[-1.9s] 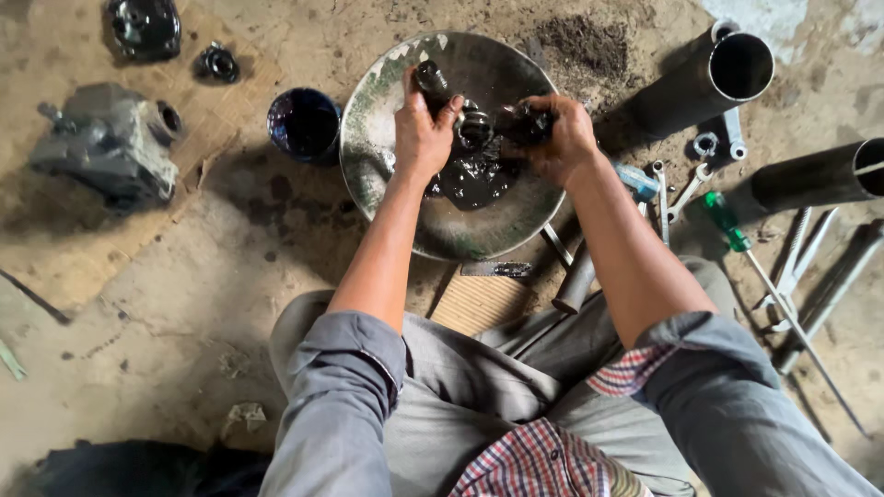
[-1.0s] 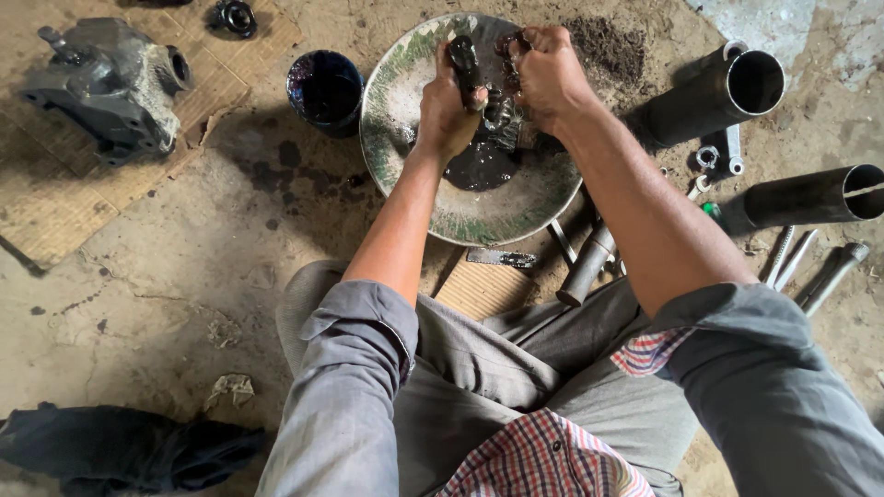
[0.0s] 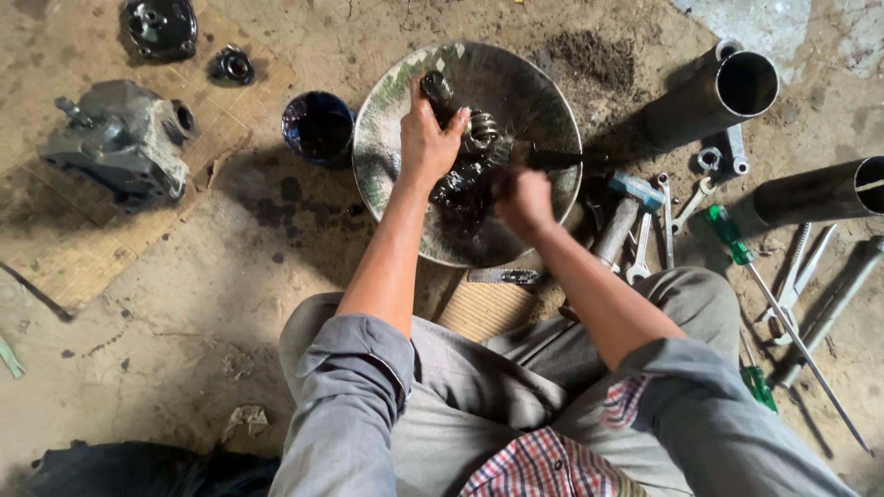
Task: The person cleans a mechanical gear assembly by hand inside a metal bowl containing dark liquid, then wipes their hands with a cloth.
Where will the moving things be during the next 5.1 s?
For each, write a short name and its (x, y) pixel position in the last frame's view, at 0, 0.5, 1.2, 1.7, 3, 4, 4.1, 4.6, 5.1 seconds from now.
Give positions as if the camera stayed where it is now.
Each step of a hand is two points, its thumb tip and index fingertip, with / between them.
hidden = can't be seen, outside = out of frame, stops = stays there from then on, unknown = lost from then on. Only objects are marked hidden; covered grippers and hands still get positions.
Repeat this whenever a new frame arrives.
metal gear shaft with roller: (459, 113) (460, 115) (458, 117) (456, 118) (467, 126) (446, 129) (441, 128) (453, 130) (454, 134)
small oil-soaked black rag: (499, 186) (491, 146) (517, 146) (518, 168) (506, 157) (501, 167) (498, 171) (509, 158) (509, 157)
left hand: (465, 109)/(434, 74) (468, 119)/(440, 82) (479, 150)/(453, 103) (472, 153)/(453, 103) (479, 157)/(471, 110) (465, 155)/(449, 107) (462, 153)/(450, 108) (469, 158)/(454, 107) (473, 156)/(458, 115)
right hand: (503, 187)/(496, 183) (501, 125)/(497, 127) (501, 153)/(520, 131) (509, 176)/(509, 162) (490, 156)/(489, 144) (484, 163)/(487, 157) (483, 168)/(488, 156) (495, 161)/(503, 145) (498, 162)/(498, 148)

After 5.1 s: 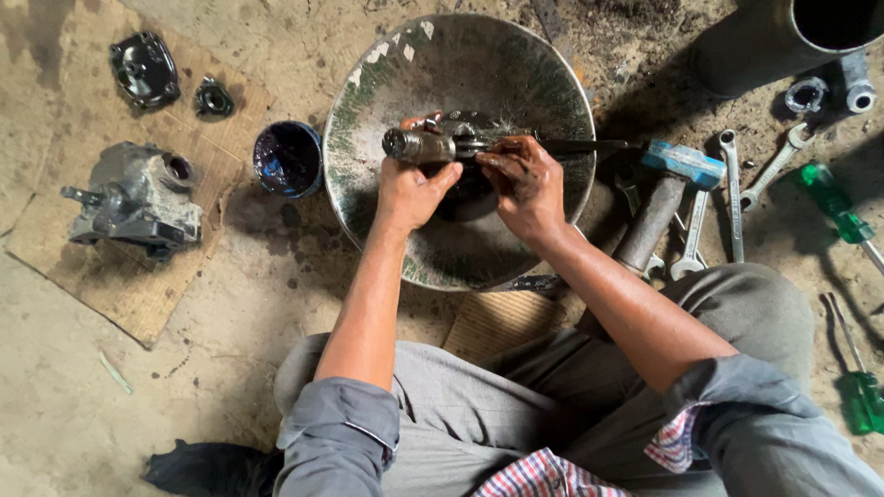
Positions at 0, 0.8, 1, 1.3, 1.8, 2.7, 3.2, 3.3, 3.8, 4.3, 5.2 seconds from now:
metal gear shaft with roller: (435, 146) (446, 150) (448, 147) (452, 149) (456, 152) (463, 150) (465, 146) (467, 149) (460, 152) (466, 151) (449, 146)
small oil-soaked black rag: (500, 166) (514, 164) (504, 169) (498, 170) (516, 174) (520, 171) (500, 171) (496, 174) (525, 160) (519, 166) (500, 156)
left hand: (462, 167)/(437, 121) (468, 167)/(446, 122) (472, 160)/(449, 123) (473, 163)/(453, 122) (474, 161)/(455, 122) (477, 160)/(456, 123) (480, 163)/(463, 123) (479, 162)/(465, 121) (476, 162)/(458, 120) (478, 167)/(463, 120) (468, 160)/(449, 118)
right hand: (489, 173)/(484, 159) (508, 163)/(506, 150) (500, 170)/(491, 157) (502, 173)/(489, 160) (510, 172)/(515, 163) (517, 175)/(509, 156) (505, 185)/(501, 171) (498, 181)/(494, 164) (518, 164)/(516, 152) (521, 170)/(520, 155) (501, 160)/(493, 143)

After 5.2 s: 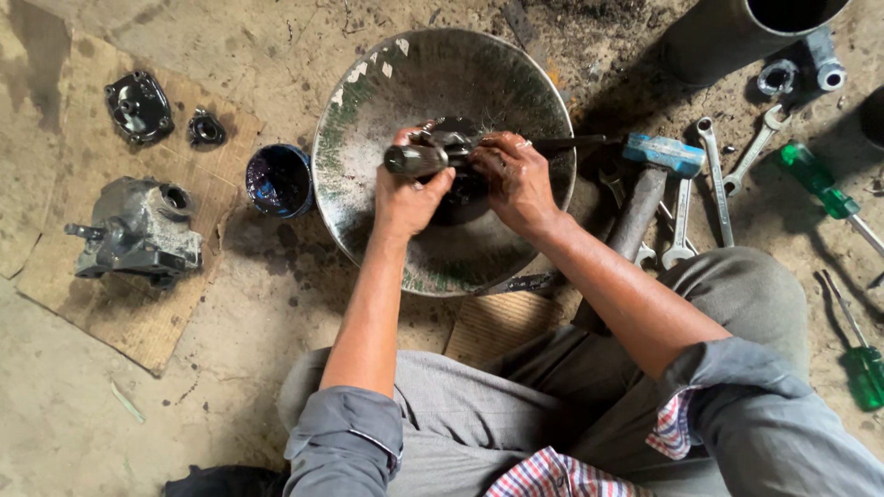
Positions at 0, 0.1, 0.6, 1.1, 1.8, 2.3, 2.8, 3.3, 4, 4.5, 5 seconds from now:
small oil-soaked black rag: (482, 163) (478, 158) (494, 167) (495, 158) (496, 165) (478, 172) (497, 167) (488, 170) (515, 144) (481, 164) (493, 165)
right hand: (483, 167)/(474, 151) (486, 171)/(476, 152) (491, 170)/(485, 154) (482, 163)/(492, 154) (500, 172)/(485, 146) (486, 176)/(468, 154) (498, 172)/(485, 150) (489, 169)/(482, 160) (502, 155)/(504, 135) (485, 169)/(472, 149) (492, 174)/(479, 150)

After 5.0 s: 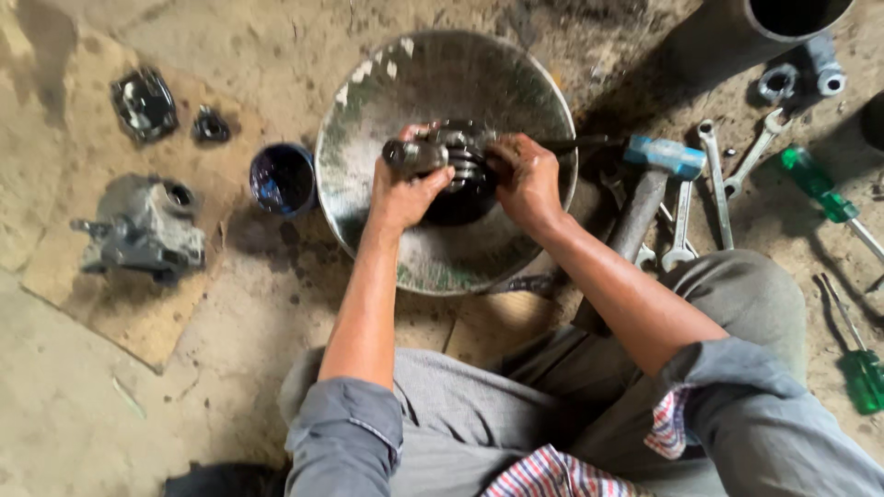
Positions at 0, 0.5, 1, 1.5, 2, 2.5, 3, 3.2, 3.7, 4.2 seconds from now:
small oil-soaked black rag: (499, 166) (497, 172) (501, 169) (488, 168) (505, 168) (496, 166) (495, 168) (492, 173) (503, 168) (481, 179)
right hand: (497, 175)/(485, 151) (487, 177)/(483, 158) (483, 170)/(491, 151) (483, 175)/(479, 161) (495, 172)/(496, 162) (494, 167)/(489, 156) (488, 173)/(486, 150) (488, 179)/(479, 156) (494, 173)/(491, 160) (485, 189)/(473, 165)

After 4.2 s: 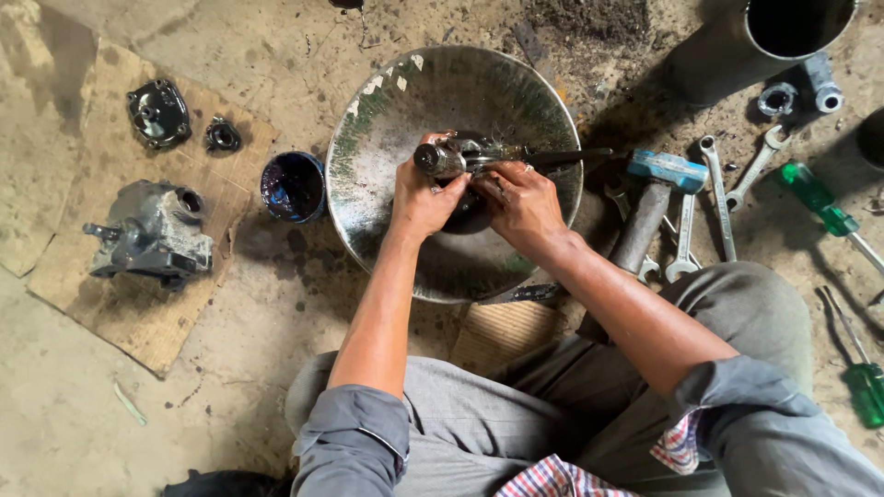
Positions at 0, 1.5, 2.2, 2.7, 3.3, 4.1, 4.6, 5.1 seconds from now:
small oil-soaked black rag: (486, 188) (495, 184) (506, 182) (508, 176) (510, 178) (513, 176) (503, 182) (521, 180)
left hand: (468, 173)/(453, 137) (472, 176)/(455, 139) (469, 175)/(450, 139) (465, 174)/(427, 128) (464, 157)/(457, 164) (472, 169)/(466, 162) stops
right hand: (491, 197)/(479, 174) (490, 190)/(486, 174) (501, 182)/(494, 168) (505, 181)/(497, 166) (505, 183)/(500, 166) (509, 174)/(507, 164) (489, 179)/(489, 169) (506, 177)/(511, 167)

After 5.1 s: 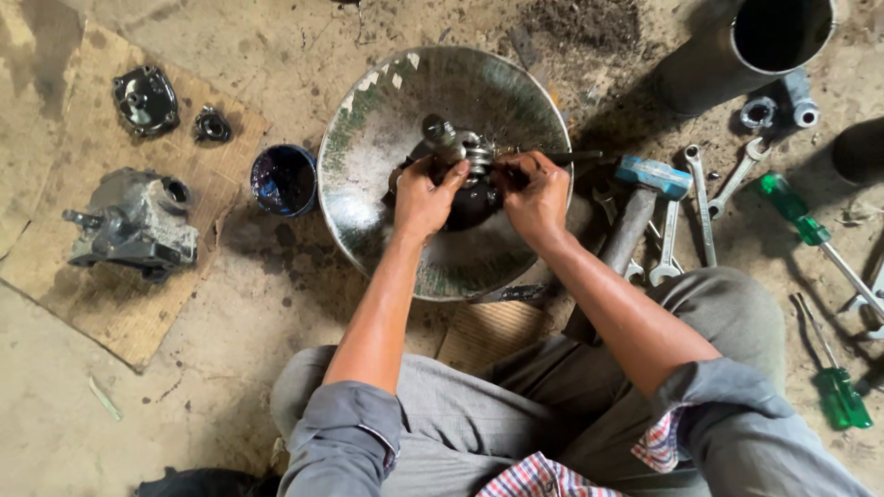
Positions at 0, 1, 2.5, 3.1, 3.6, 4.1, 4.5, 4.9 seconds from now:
small oil-soaked black rag: (512, 175) (490, 185) (504, 177) (497, 180) (509, 173) (503, 174) (509, 169) (489, 176)
right hand: (498, 173)/(503, 163) (488, 185)/(485, 174) (494, 177)/(503, 171) (489, 176)/(500, 176) (497, 173)/(500, 164) (493, 174)/(502, 168) (498, 172)/(502, 162) (481, 176)/(491, 166)

